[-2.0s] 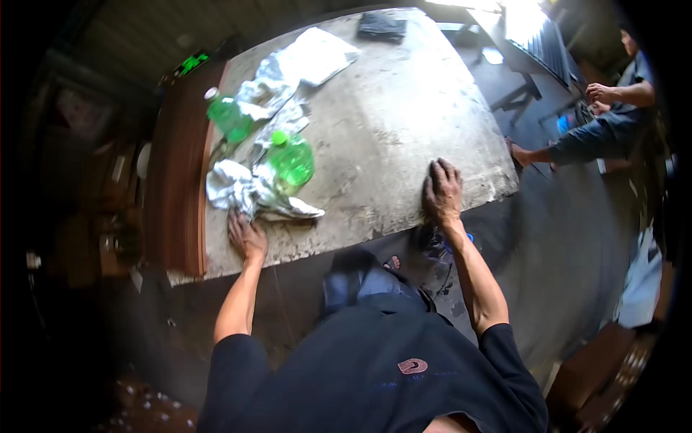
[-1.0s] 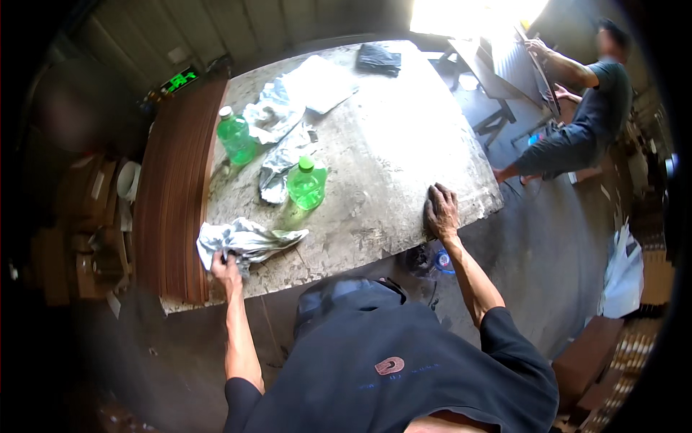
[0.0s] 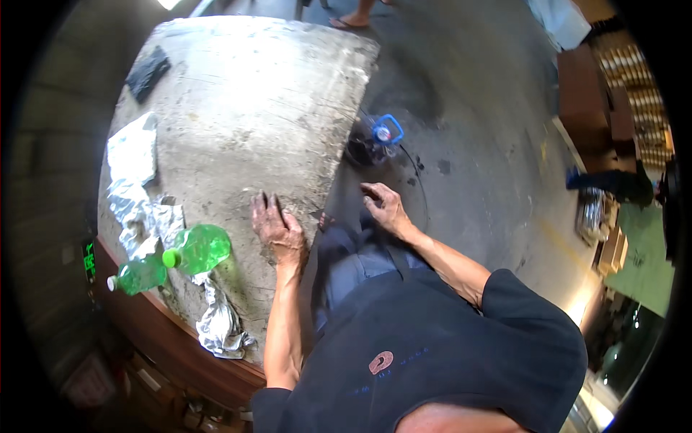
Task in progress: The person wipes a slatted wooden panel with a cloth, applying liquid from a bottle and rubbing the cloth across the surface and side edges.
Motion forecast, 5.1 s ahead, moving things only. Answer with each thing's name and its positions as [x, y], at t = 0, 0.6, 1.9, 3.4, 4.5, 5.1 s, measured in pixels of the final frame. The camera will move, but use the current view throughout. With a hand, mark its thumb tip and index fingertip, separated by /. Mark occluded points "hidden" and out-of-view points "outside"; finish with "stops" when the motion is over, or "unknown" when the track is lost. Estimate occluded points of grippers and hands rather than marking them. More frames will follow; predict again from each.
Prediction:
left hand: [283, 213]/[272, 194] [268, 237]/[253, 216] [343, 163]/[345, 160] [337, 167]/[336, 168] [337, 175]/[335, 178] [367, 180]/[363, 178]
right hand: [366, 199]/[364, 184] [372, 185]/[371, 183] [358, 173]/[358, 168] [356, 151]/[360, 147] [353, 158]/[352, 158] [363, 174]/[359, 173]

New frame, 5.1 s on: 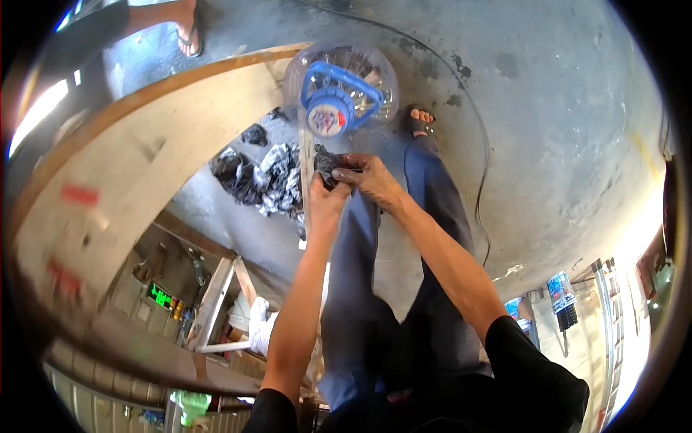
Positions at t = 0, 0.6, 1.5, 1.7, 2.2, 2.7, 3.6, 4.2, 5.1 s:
dark grey wiping cloth: [328, 166] [334, 367] hidden hidden hidden outside outside outside [139, 336]
left hand: [349, 177]/[342, 171] [236, 383]/[235, 371] outside outside unknown
right hand: [337, 169]/[334, 160] [444, 317]/[443, 309] unknown

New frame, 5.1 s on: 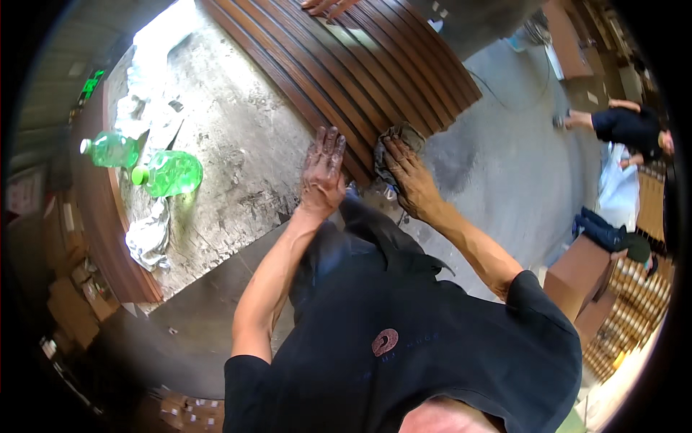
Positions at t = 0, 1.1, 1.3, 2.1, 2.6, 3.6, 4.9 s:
dark grey wiping cloth: [398, 152] [332, 95] [275, 39] [253, 8] [359, 109] [399, 114] [368, 76]
left hand: [333, 167]/[341, 137] [345, 176]/[344, 144] [346, 174]/[347, 141] [349, 173]/[349, 140] [328, 166]/[326, 140] [337, 139]/[324, 114] [340, 138]/[327, 113]
right hand: [391, 175]/[380, 148] [331, 118]/[302, 97] [267, 60]/[249, 43] [241, 24]/[229, 11] [360, 133]/[336, 108] [390, 134]/[382, 105] [366, 96]/[362, 63]

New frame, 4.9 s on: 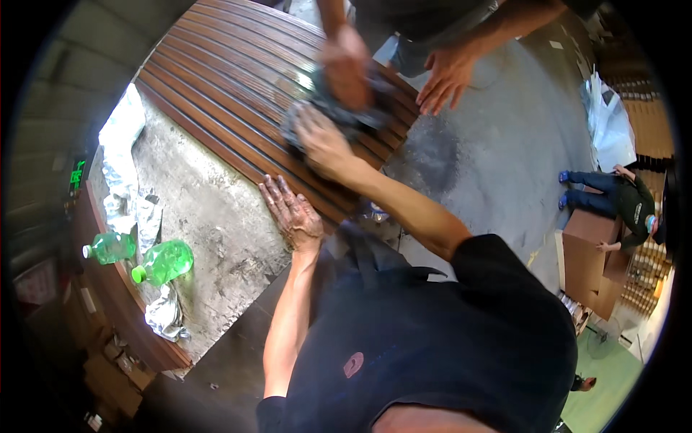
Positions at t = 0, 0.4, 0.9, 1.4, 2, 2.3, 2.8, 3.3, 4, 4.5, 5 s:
dark grey wiping cloth: [308, 127] [357, 167] [342, 176] [350, 179] [385, 204] [376, 185] [242, 142] [270, 158] [280, 219] [330, 138] [304, 140]
left hand: [298, 197]/[278, 178] [297, 197]/[278, 179] [296, 198]/[276, 182] [291, 202]/[276, 184] [278, 232]/[264, 214] [286, 229]/[275, 209] [282, 227]/[270, 208] [282, 228]/[269, 210] [296, 207]/[271, 190] [299, 205]/[273, 182] [299, 189]/[280, 167]
right hand: [312, 146]/[298, 116] [352, 185]/[337, 155] [335, 192]/[321, 167] [348, 204]/[337, 175] [400, 195]/[385, 185] [383, 199]/[367, 181] [249, 165]/[228, 146] [274, 178]/[254, 157] [290, 219]/[275, 202] [339, 123]/[320, 118] [298, 161]/[284, 136]

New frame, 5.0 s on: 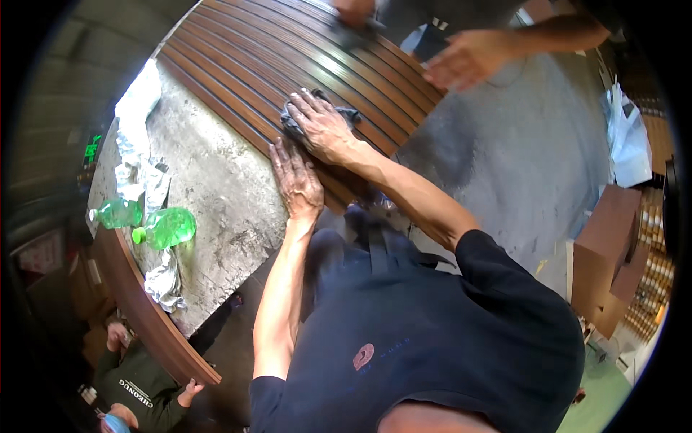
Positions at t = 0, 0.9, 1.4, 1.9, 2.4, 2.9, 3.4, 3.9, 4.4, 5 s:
dark grey wiping cloth: [314, 117] [346, 100] [323, 97] [333, 100] [328, 104] [327, 136] [219, 71] [190, 33] [218, 74] [180, 47]
left hand: [305, 164]/[288, 142] [306, 165]/[289, 143] [307, 163]/[290, 142] [308, 161]/[292, 141] [310, 162]/[292, 142] [310, 169]/[283, 153] [319, 170]/[286, 152] [326, 176]/[306, 159] [328, 175]/[296, 157] [332, 172]/[306, 156]
right hand: [307, 137]/[294, 111] [341, 118]/[331, 93] [320, 110]/[313, 82] [335, 113]/[324, 84] [324, 113]/[313, 88] [321, 151]/[304, 127] [210, 79]/[203, 61] [178, 42]/[178, 27] [216, 88]/[195, 79] [170, 58]/[167, 45]

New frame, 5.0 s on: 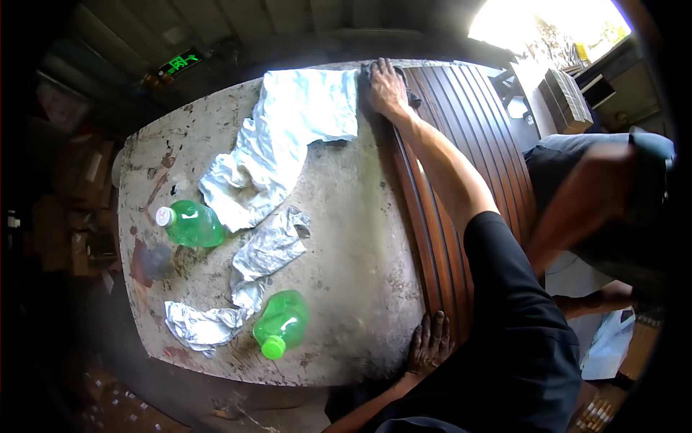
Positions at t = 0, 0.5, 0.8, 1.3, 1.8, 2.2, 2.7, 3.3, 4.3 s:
dark grey wiping cloth: [386, 83] [399, 148] [432, 251] [436, 321] [431, 320] [432, 332] [426, 348] [432, 351] [459, 365]
left hand: [449, 336]/[443, 317] [450, 336]/[443, 312] [414, 340]/[415, 322] [406, 340]/[407, 322] [403, 339]/[407, 322] [407, 341]/[407, 322] [402, 341]/[404, 324] [421, 360]/[417, 348] [428, 353]/[421, 333]
right hand: [368, 82]/[373, 63] [389, 147]/[388, 124] [412, 266]/[416, 236] [427, 328]/[430, 307] [422, 321]/[426, 299] [423, 339]/[420, 320] [429, 352]/[427, 337] [437, 360]/[431, 346] [468, 365]/[459, 353]

